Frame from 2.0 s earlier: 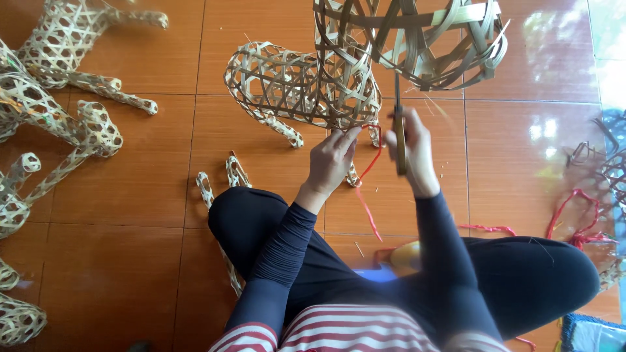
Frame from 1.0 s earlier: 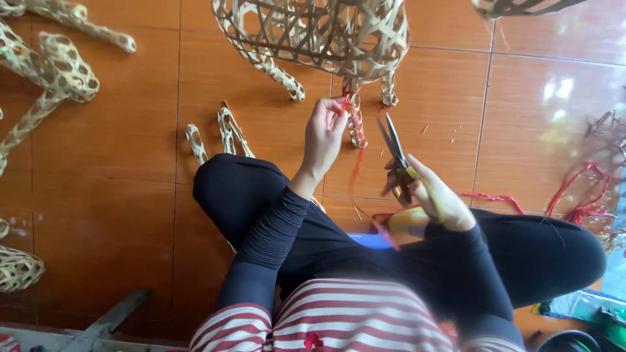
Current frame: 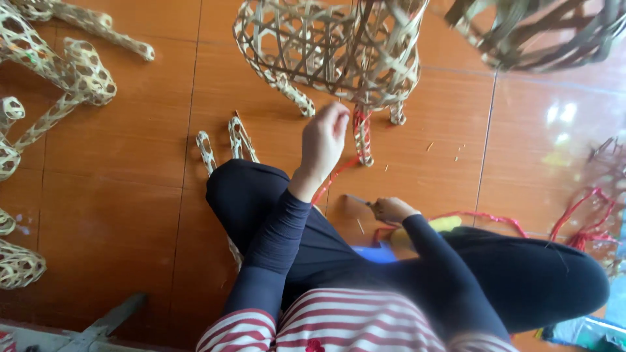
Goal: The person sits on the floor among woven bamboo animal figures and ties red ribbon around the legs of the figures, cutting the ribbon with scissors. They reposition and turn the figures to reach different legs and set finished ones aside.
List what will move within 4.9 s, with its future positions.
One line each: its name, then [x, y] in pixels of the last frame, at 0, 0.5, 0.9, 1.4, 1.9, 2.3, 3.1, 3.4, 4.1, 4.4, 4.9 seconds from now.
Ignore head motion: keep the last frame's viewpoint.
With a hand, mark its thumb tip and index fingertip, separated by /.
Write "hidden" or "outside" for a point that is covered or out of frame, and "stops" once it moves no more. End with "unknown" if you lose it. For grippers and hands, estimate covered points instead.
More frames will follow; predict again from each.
woven bamboo animal figure: [352, 47] [352, 47] [368, 92] [356, 82] [355, 48] [347, 42] [348, 57] [350, 53] [358, 59] [359, 56] [362, 55]
short red ribbon strip: [337, 171] [380, 175] [386, 180] [386, 182] [385, 184] [384, 186] [387, 190] [401, 178] [401, 112] [377, 112] [395, 107]
left hand: [344, 115]/[344, 113] [368, 128]/[361, 128] [371, 93]/[350, 74] [374, 93]/[355, 78] [373, 79]/[370, 62] [381, 74]/[373, 63] [382, 79]/[374, 64] [379, 83]/[372, 65] [369, 90]/[374, 87] [371, 81]/[382, 70] [374, 87]/[379, 82]
right hand: [376, 213]/[383, 207] [379, 149]/[371, 141] [364, 134]/[378, 115] [365, 137]/[365, 133] [358, 139]/[364, 134] [356, 137]/[361, 133] [361, 142]/[371, 139] [392, 138]/[392, 144] [395, 103]/[400, 100] [387, 101]/[384, 93] [387, 91]/[393, 88]

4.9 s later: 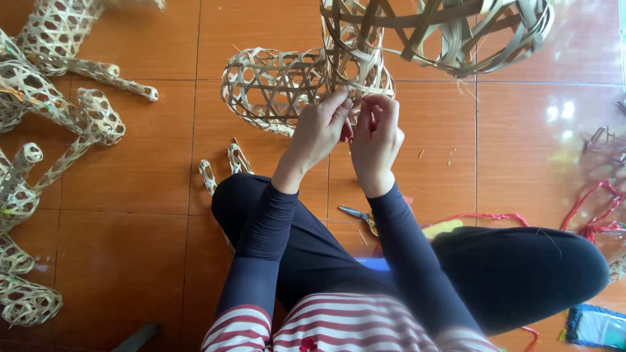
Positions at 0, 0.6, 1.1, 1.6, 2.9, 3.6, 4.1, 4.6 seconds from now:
short red ribbon strip: [373, 117] [346, 174] [355, 178] [333, 121] [303, 161] [322, 182] [303, 167] [320, 155]
left hand: [351, 101]/[357, 96] [331, 100]/[333, 101] [327, 113]/[330, 101] [325, 135]/[322, 132] [355, 129]/[351, 119] [351, 122]/[347, 115] [341, 117]/[332, 121] [359, 138]/[355, 134]
right hand: [364, 104]/[369, 101] [357, 116]/[367, 107] [366, 113]/[366, 108] [357, 109]/[357, 105] [364, 117]/[355, 107] [363, 119]/[352, 108] [378, 106]/[382, 110] [384, 128]/[387, 124]

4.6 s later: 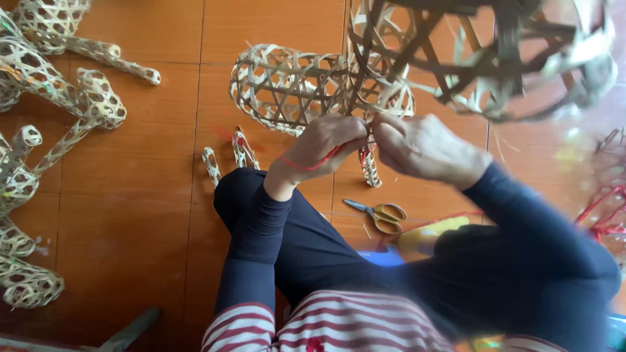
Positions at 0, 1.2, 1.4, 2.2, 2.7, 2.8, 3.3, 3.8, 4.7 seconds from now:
gold-handled scissors: [377, 213] [377, 213] [377, 213] [377, 213] [377, 213] [377, 213] [377, 213] [380, 208] [403, 145]
short red ribbon strip: [323, 159] [379, 130] [379, 121] [379, 130] [363, 136] [362, 135] [354, 115] [358, 114] [362, 111]
left hand: [365, 143]/[360, 139] [366, 135]/[367, 125] [363, 132]/[355, 111] [357, 140]/[352, 140] [368, 138]/[354, 140] [367, 138]/[355, 140] [357, 122]/[348, 124] [360, 120]/[354, 121] [359, 122]/[353, 122]
right hand: [391, 132]/[394, 129] [375, 144]/[369, 137] [374, 139]/[369, 130] [396, 115]/[401, 121] [355, 183]/[360, 181] [361, 188]/[366, 180] [375, 190]/[376, 188] [380, 212]/[384, 206] [391, 137]/[404, 143]

